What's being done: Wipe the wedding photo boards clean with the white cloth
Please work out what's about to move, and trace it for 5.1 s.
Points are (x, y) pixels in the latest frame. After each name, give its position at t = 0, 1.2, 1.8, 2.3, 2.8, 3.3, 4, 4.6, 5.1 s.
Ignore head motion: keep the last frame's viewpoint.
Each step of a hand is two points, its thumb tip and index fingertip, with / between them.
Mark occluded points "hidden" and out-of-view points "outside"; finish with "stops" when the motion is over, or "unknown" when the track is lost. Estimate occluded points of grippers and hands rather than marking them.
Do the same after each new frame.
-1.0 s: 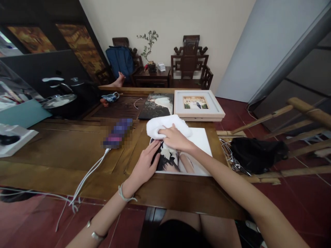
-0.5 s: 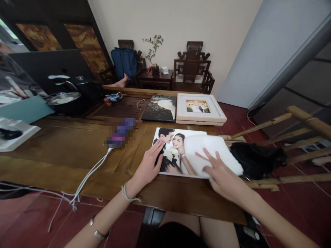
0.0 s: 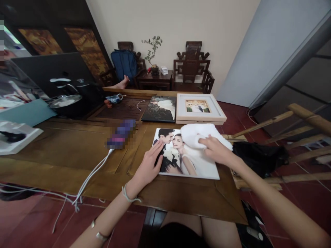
white cloth: (204, 136) (202, 137) (195, 147) (195, 162) (190, 139) (189, 171) (173, 156) (178, 131) (206, 138)
left hand: (162, 156)/(166, 143) (162, 156)/(167, 143) (162, 156)/(166, 143) (161, 155)/(166, 143) (161, 155)/(167, 143) (158, 153)/(161, 139) (149, 151)/(155, 137) (162, 155)/(165, 145) (162, 155)/(166, 144)
right hand: (208, 149)/(199, 149) (203, 153)/(193, 149) (194, 164)/(182, 160) (190, 183)/(178, 179) (184, 151)/(175, 146) (187, 196)/(177, 198) (169, 181)/(164, 182) (174, 144)/(164, 140) (204, 154)/(195, 151)

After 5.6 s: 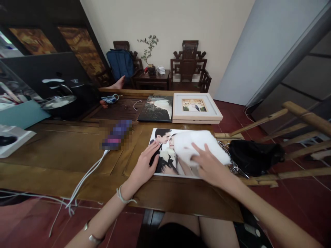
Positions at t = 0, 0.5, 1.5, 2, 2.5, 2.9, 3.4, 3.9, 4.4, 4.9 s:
white cloth: (200, 148) (206, 158) (213, 184) (195, 129) (193, 174) (184, 131) (188, 175) (170, 145) (192, 140) (181, 131)
left hand: (158, 155)/(163, 145) (158, 155)/(163, 145) (159, 155)/(163, 144) (158, 155)/(163, 144) (159, 155)/(163, 144) (158, 155)/(162, 144) (158, 155)/(163, 144) (146, 151)/(149, 136) (159, 155)/(163, 142) (159, 155)/(163, 143)
right hand: (202, 167)/(189, 164) (207, 183)/(194, 179) (216, 223)/(199, 216) (193, 139)/(183, 135) (196, 206)/(180, 202) (180, 141)/(172, 138) (185, 205)/(170, 200) (164, 166)/(158, 164) (188, 154)/(180, 150) (179, 140)/(171, 138)

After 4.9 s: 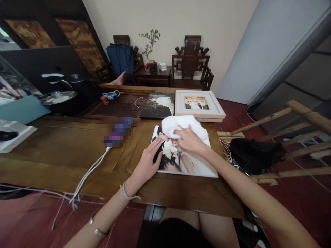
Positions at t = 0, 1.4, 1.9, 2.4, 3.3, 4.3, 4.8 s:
white cloth: (184, 129) (211, 177) (193, 128) (196, 175) (192, 166) (196, 138) (184, 128)
right hand: (181, 138)/(173, 136) (216, 212)/(201, 208) (190, 139)/(180, 134) (193, 205)/(179, 201) (189, 190)/(175, 185) (192, 152)/(182, 148) (183, 137)/(173, 135)

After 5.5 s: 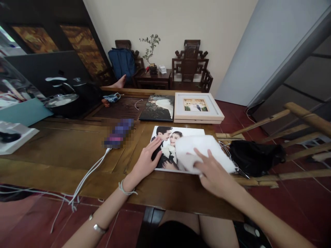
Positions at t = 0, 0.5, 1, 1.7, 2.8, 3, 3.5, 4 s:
white cloth: (203, 154) (205, 142) (199, 158) (202, 177) (187, 150) (186, 134) (192, 164) (168, 129)
right hand: (205, 175)/(192, 171) (203, 158)/(194, 155) (201, 181)/(186, 177) (206, 212)/(191, 208) (185, 169)/(173, 164) (178, 146)/(170, 140) (196, 191)/(180, 185) (166, 140)/(155, 138)

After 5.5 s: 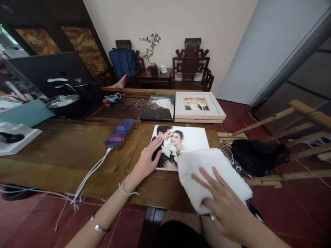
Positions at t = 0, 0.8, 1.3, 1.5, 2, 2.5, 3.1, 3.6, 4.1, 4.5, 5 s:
white cloth: (212, 178) (210, 163) (194, 130) (194, 134) (189, 151) (188, 151) (198, 135) (196, 167) (177, 128) (197, 130) (203, 168)
right hand: (217, 212)/(204, 208) (211, 190)/(199, 187) (190, 141)/(181, 136) (188, 147)/(180, 143) (188, 171)/(176, 166) (181, 173)/(173, 170) (190, 149)/(182, 144) (202, 198)/(188, 196) (172, 138)/(163, 135) (195, 143)/(186, 140) (210, 198)/(195, 196)

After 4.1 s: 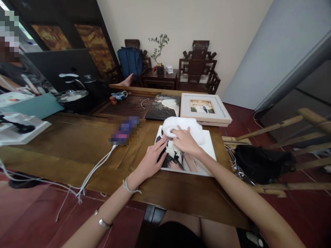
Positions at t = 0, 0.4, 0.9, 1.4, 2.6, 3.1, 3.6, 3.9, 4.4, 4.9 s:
white cloth: (183, 130) (202, 132) (208, 171) (207, 141) (203, 181) (180, 145) (205, 145) (174, 129) (211, 152) (201, 136)
left hand: (167, 153)/(171, 141) (167, 153)/(171, 141) (166, 154)/(171, 141) (166, 154)/(171, 141) (167, 153)/(171, 141) (159, 147)/(162, 133) (167, 153)/(172, 142) (166, 152)/(170, 143) (167, 152)/(170, 142) (164, 150)/(169, 142)
right hand: (177, 139)/(168, 135) (200, 146)/(191, 142) (213, 203)/(198, 199) (202, 156)/(193, 152) (208, 217)/(192, 213) (175, 167)/(166, 164) (202, 160)/(191, 157) (170, 138)/(160, 134) (211, 171)/(200, 168) (196, 149)/(187, 144)

